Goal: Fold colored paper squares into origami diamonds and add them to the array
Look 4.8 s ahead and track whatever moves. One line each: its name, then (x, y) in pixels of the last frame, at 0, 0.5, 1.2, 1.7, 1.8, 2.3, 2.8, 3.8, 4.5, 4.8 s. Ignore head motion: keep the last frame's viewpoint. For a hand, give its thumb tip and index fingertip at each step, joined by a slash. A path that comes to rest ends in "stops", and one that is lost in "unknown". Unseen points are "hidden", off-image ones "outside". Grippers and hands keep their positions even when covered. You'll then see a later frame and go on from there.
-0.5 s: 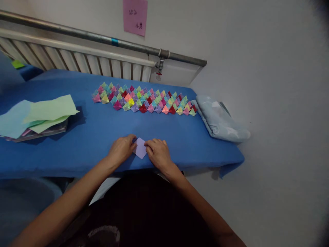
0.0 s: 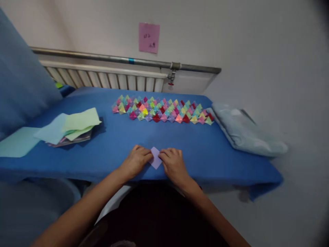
left hand: (147, 156)/(151, 159) (146, 162)/(151, 158) (146, 156)/(147, 158) (145, 153)/(143, 156) (145, 153)/(143, 157) (145, 153)/(143, 156) (145, 152)/(143, 155) (136, 158)/(147, 157) (154, 151)/(159, 151) (150, 155)/(154, 157)
right hand: (161, 157)/(156, 157) (160, 163)/(156, 157) (160, 156)/(157, 157) (160, 154)/(161, 157) (160, 153)/(162, 157) (160, 154)/(162, 157) (161, 153)/(162, 156) (163, 154)/(165, 155) (163, 154)/(166, 155) (163, 154)/(162, 151)

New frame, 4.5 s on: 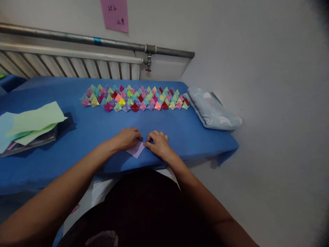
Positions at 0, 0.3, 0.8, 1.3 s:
left hand: (136, 140)/(141, 140) (131, 145)/(136, 147) (128, 153)/(132, 149) (129, 153)/(131, 150)
right hand: (145, 142)/(148, 142) (145, 142)/(143, 140) (139, 150)/(135, 148) (138, 150)/(135, 147)

